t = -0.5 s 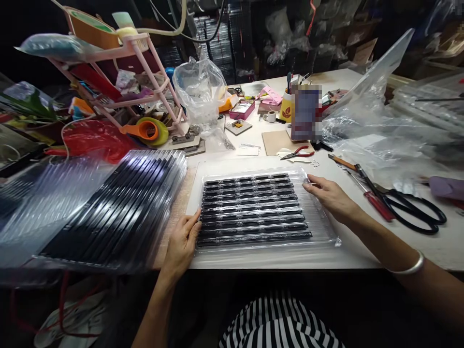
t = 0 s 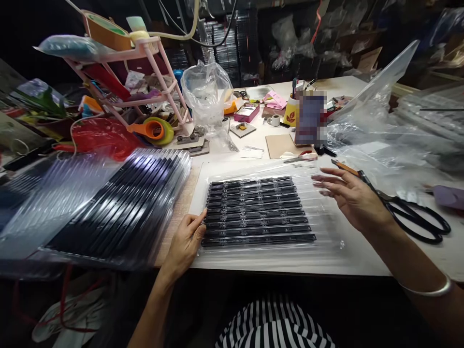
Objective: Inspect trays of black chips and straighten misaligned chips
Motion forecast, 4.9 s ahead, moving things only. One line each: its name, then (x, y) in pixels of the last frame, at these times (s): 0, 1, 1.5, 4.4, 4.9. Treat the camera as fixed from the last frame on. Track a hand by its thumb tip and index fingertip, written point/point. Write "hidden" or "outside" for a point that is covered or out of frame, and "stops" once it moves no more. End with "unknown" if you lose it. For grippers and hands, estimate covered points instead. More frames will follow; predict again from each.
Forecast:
empty clear plastic tray: (265, 201) (286, 130) (294, 122) (107, 203) (107, 203)
red-handled screwdriver: hidden hidden hidden (415, 220) (424, 232)
left hand: (204, 225)/(207, 210) (232, 184)/(235, 186) (201, 204)/(203, 204) unknown
right hand: (322, 182)/(319, 171) (352, 157)/(345, 150) (361, 156)/(354, 149) (412, 218)/(405, 222) (428, 224)/(413, 226)

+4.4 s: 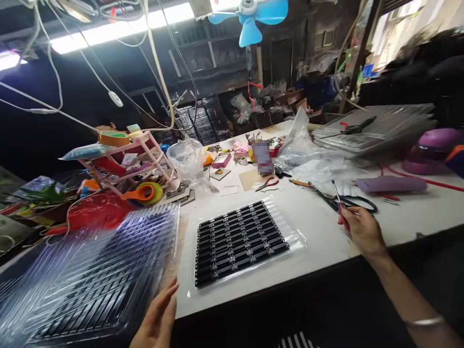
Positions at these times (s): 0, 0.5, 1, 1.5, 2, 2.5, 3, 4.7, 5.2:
red-handled screwdriver: (341, 208) (346, 214) (348, 209) (351, 210) (353, 212) (357, 210) (361, 213) hidden (366, 214)
right hand: (340, 207)/(343, 212) (346, 209)/(347, 213) (349, 208)/(347, 212) (353, 208)/(350, 212) (354, 210)/(355, 212) (358, 214)/(362, 214) (357, 217)/(370, 210) unknown

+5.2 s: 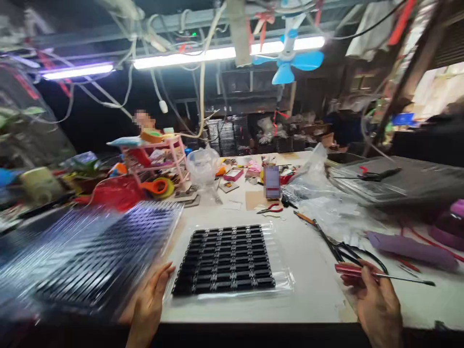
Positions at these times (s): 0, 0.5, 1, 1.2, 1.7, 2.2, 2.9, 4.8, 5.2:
red-handled screwdriver: (370, 274) (363, 265) (253, 251) (227, 250) (207, 232) (200, 237) (189, 219) (279, 231) (280, 232)
right hand: (360, 265)/(360, 262) (351, 256)/(351, 252) (247, 252)/(247, 248) (218, 254)/(218, 254) (199, 237)/(198, 237) (192, 242)/(195, 244) (181, 227)/(183, 227) (271, 229)/(275, 228) (275, 230)/(277, 225)

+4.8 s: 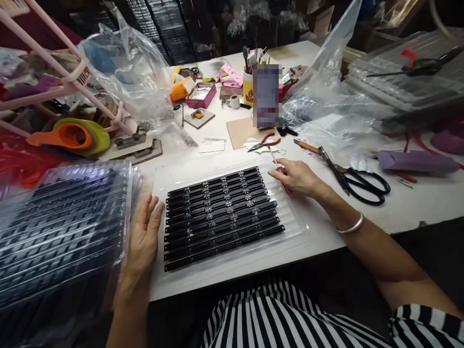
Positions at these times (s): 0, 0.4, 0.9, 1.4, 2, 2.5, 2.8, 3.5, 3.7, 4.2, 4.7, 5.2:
empty clear plastic tray: (58, 237) (58, 237) (58, 237) (58, 237) (58, 237) (58, 237) (58, 237) (55, 239) (38, 245) (75, 205) (108, 155) (132, 99)
red-handled screwdriver: (280, 172) (281, 174) (269, 191) (277, 200) (293, 210) (271, 195) (284, 202) (317, 188) (321, 189) stops
left hand: (161, 210)/(152, 194) (167, 211)/(153, 194) (156, 253)/(146, 230) (160, 262)/(150, 239) (154, 270)/(146, 247) (158, 271)/(149, 248) (159, 268)/(151, 247) (54, 296)/(107, 254) (98, 263)/(112, 248) (166, 268)/(173, 254) (61, 281)/(87, 280) (66, 277)/(64, 262)
right hand: (270, 172)/(273, 168) (277, 172)/(275, 164) (267, 188)/(266, 187) (279, 204)/(273, 197) (290, 209)/(288, 197) (269, 192)/(267, 187) (282, 201)/(279, 193) (318, 190)/(321, 180) (325, 188)/(323, 176) (188, 269)/(187, 231) (233, 214)/(229, 206) (285, 138)/(273, 135)

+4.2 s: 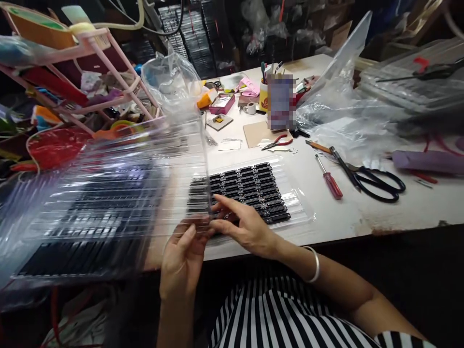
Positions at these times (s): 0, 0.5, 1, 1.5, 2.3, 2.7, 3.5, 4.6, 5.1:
clear tray of black chips: (241, 193) (241, 193) (241, 193) (241, 193) (241, 193) (241, 193) (241, 193) (235, 203) (260, 236)
empty clear plastic tray: (123, 184) (144, 154) (166, 113) (185, 125) (218, 122) (203, 123) (242, 200) (239, 202) (268, 235)
left hand: (195, 224)/(200, 216) (129, 219)/(144, 220) (132, 216)/(129, 208) (115, 196)/(110, 186) (203, 212)/(206, 206) (148, 211)/(146, 195) (181, 212)/(184, 206) (204, 211)/(203, 193) unknown
right hand: (213, 224)/(211, 200) (250, 181)/(247, 178) (291, 120)/(283, 119) (305, 125)/(299, 118) (258, 193)/(251, 186) (337, 148)/(335, 148) (303, 201)/(313, 214) (260, 190)/(256, 173) (337, 245)/(312, 217)

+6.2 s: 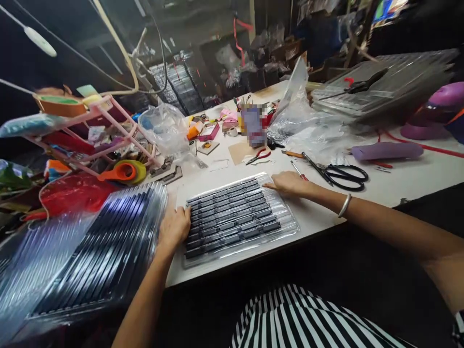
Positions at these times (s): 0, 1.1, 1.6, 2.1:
clear tray of black chips: (232, 217) (231, 228) (298, 232) (361, 260)
right hand: (260, 185)/(269, 183) (273, 220)/(265, 206) (383, 272)/(359, 251) (444, 251)/(434, 247)

